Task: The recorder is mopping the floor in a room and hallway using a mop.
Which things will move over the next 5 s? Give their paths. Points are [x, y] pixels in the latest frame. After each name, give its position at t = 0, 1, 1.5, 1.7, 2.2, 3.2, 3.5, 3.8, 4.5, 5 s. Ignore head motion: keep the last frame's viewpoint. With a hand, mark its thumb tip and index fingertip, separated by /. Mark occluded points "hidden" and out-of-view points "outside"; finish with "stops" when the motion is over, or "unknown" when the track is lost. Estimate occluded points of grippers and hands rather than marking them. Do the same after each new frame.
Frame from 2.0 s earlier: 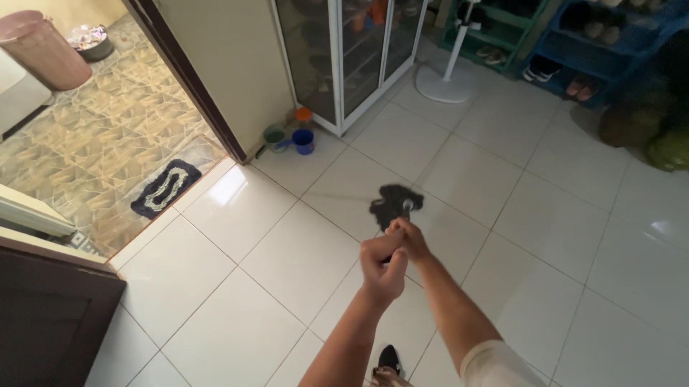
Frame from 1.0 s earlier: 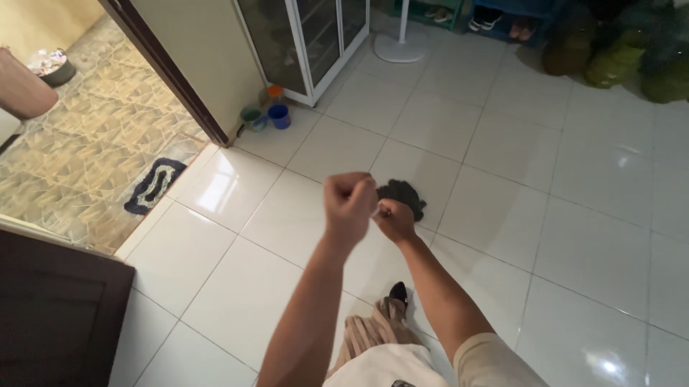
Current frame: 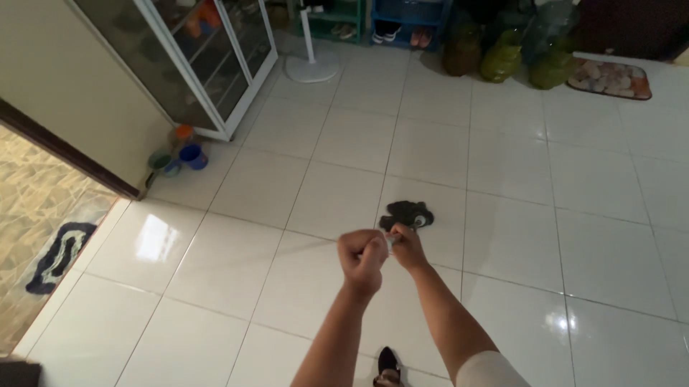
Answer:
mop with dark string head and metal handle: [408, 217] outside outside [113, 334] [84, 277] outside outside [40, 198] outside outside
left hand: [375, 239]/[373, 258] outside outside outside outside outside outside outside outside outside
right hand: [394, 232]/[391, 234] [284, 357]/[295, 357] [165, 385]/outside [169, 319]/[175, 317] [128, 285]/[126, 287] outside [22, 287]/[39, 287] [85, 247]/[90, 241] outside outside

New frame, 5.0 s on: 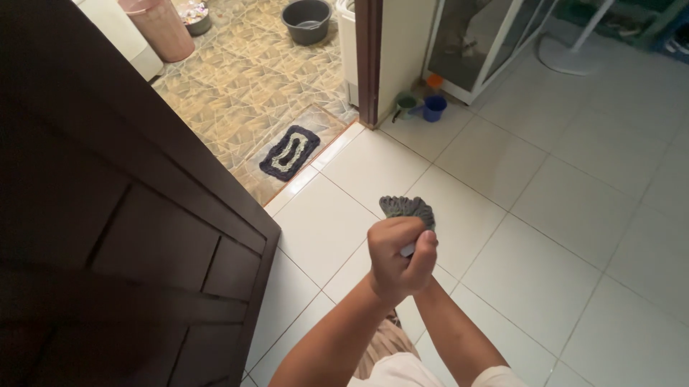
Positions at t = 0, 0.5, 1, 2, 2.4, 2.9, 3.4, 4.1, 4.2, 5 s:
mop with dark string head and metal handle: [409, 212] [403, 121] [392, 121] [291, 255] [329, 144] [338, 118] [273, 224] [235, 182] [251, 163] [287, 196]
left hand: [429, 235]/[414, 253] [396, 138]/[390, 149] [394, 164]/[386, 176] [270, 246]/[257, 270] [316, 176]/[305, 187] [328, 175]/[319, 184] [244, 218]/[234, 241] [219, 178]/[211, 198] [230, 163]/[222, 178] [230, 202]/[230, 201]
right hand: [401, 227]/[399, 236] [384, 149]/[392, 156] [379, 166]/[385, 163] [305, 239]/[304, 250] [322, 170]/[331, 179] [338, 156]/[335, 165] [290, 220]/[301, 228] [257, 199]/[261, 207] [265, 180]/[269, 185] [272, 215]/[277, 213]

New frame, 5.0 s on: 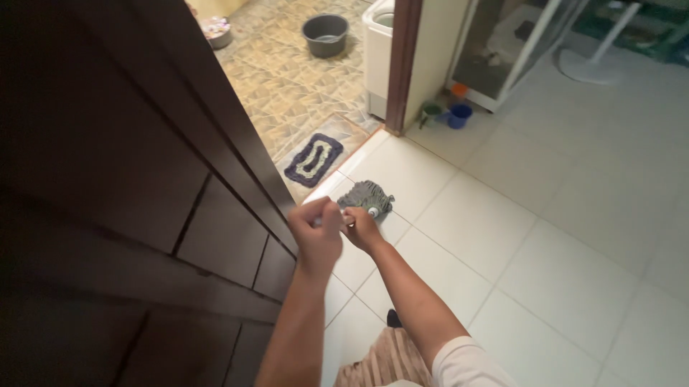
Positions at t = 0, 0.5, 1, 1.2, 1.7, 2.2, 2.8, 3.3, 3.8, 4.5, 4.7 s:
mop with dark string head and metal handle: [366, 203] [468, 318] outside outside outside outside outside outside outside outside outside
left hand: [330, 207]/[326, 206] [350, 236]/[352, 264] outside outside outside outside outside outside outside outside outside
right hand: [338, 224]/[341, 221] [386, 279]/[397, 283] [656, 356]/[666, 367] outside outside outside outside outside outside outside outside

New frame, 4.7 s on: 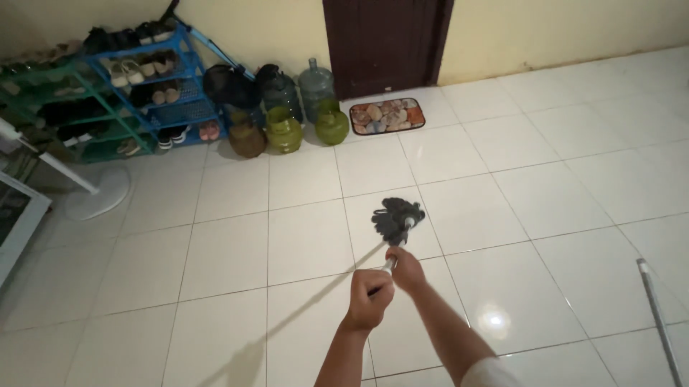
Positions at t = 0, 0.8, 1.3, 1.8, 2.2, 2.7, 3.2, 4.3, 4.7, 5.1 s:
mop with dark string head and metal handle: [399, 224] [441, 320] [503, 178] [542, 153] [598, 243] [643, 270] outside outside outside outside
left hand: [391, 285]/[380, 295] outside [512, 211]/[504, 218] [541, 193]/[535, 201] [611, 209]/[618, 223] [681, 230]/[675, 257] [671, 178]/[664, 190] outside outside outside
right hand: [393, 257]/[387, 255] [403, 315]/[399, 321] [469, 217]/[467, 212] [501, 202]/[498, 195] [505, 259]/[509, 259] [528, 273]/[537, 276] [600, 211]/[605, 203] [628, 254]/[623, 254] [643, 241]/[643, 243] outside

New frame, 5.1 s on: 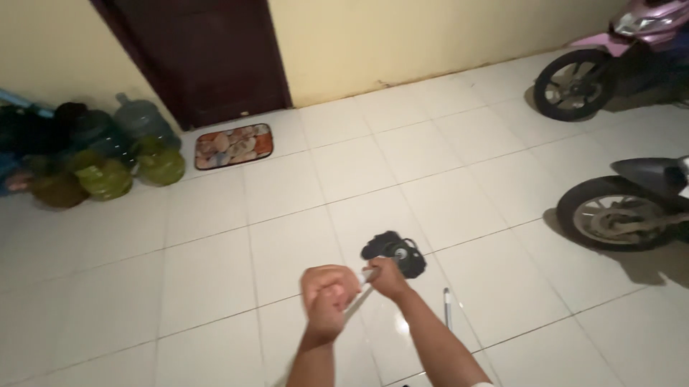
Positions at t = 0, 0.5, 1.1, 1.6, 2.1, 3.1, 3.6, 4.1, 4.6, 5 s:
mop with dark string head and metal handle: [395, 255] [551, 248] [478, 320] [442, 370] [557, 255] outside outside outside outside outside
left hand: [336, 293]/[333, 303] [488, 274]/[483, 286] outside outside [603, 316]/[596, 324] outside outside outside outside outside
right hand: [369, 271]/[366, 268] [492, 273]/[493, 268] [401, 327]/[400, 322] [386, 366]/[383, 362] [505, 274]/[496, 273] [651, 324]/[664, 324] outside outside outside outside

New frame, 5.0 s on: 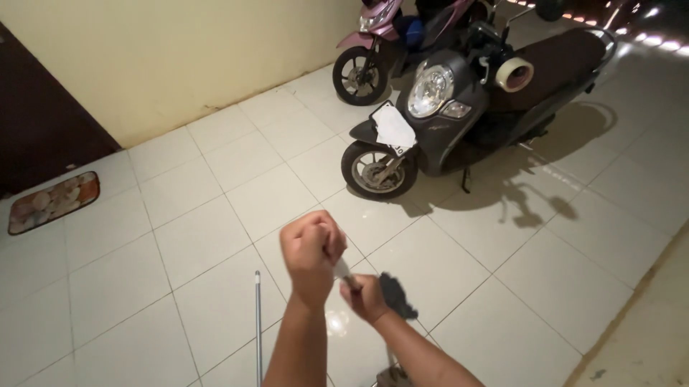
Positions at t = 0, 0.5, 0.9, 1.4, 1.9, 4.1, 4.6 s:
mop with dark string head and metal handle: [391, 295] [452, 229] [514, 157] [557, 144] [608, 150] [678, 58] [678, 48]
left hand: [321, 227]/[331, 250] [436, 208]/[432, 225] [509, 158]/[506, 167] [587, 132]/[582, 141] [678, 106]/[674, 120] outside outside
right hand: [343, 284]/[351, 293] [409, 239]/[418, 250] [484, 183]/[485, 186] [530, 173]/[524, 178] [585, 172]/[576, 176] [658, 83]/[650, 82] [649, 88]/[646, 91]

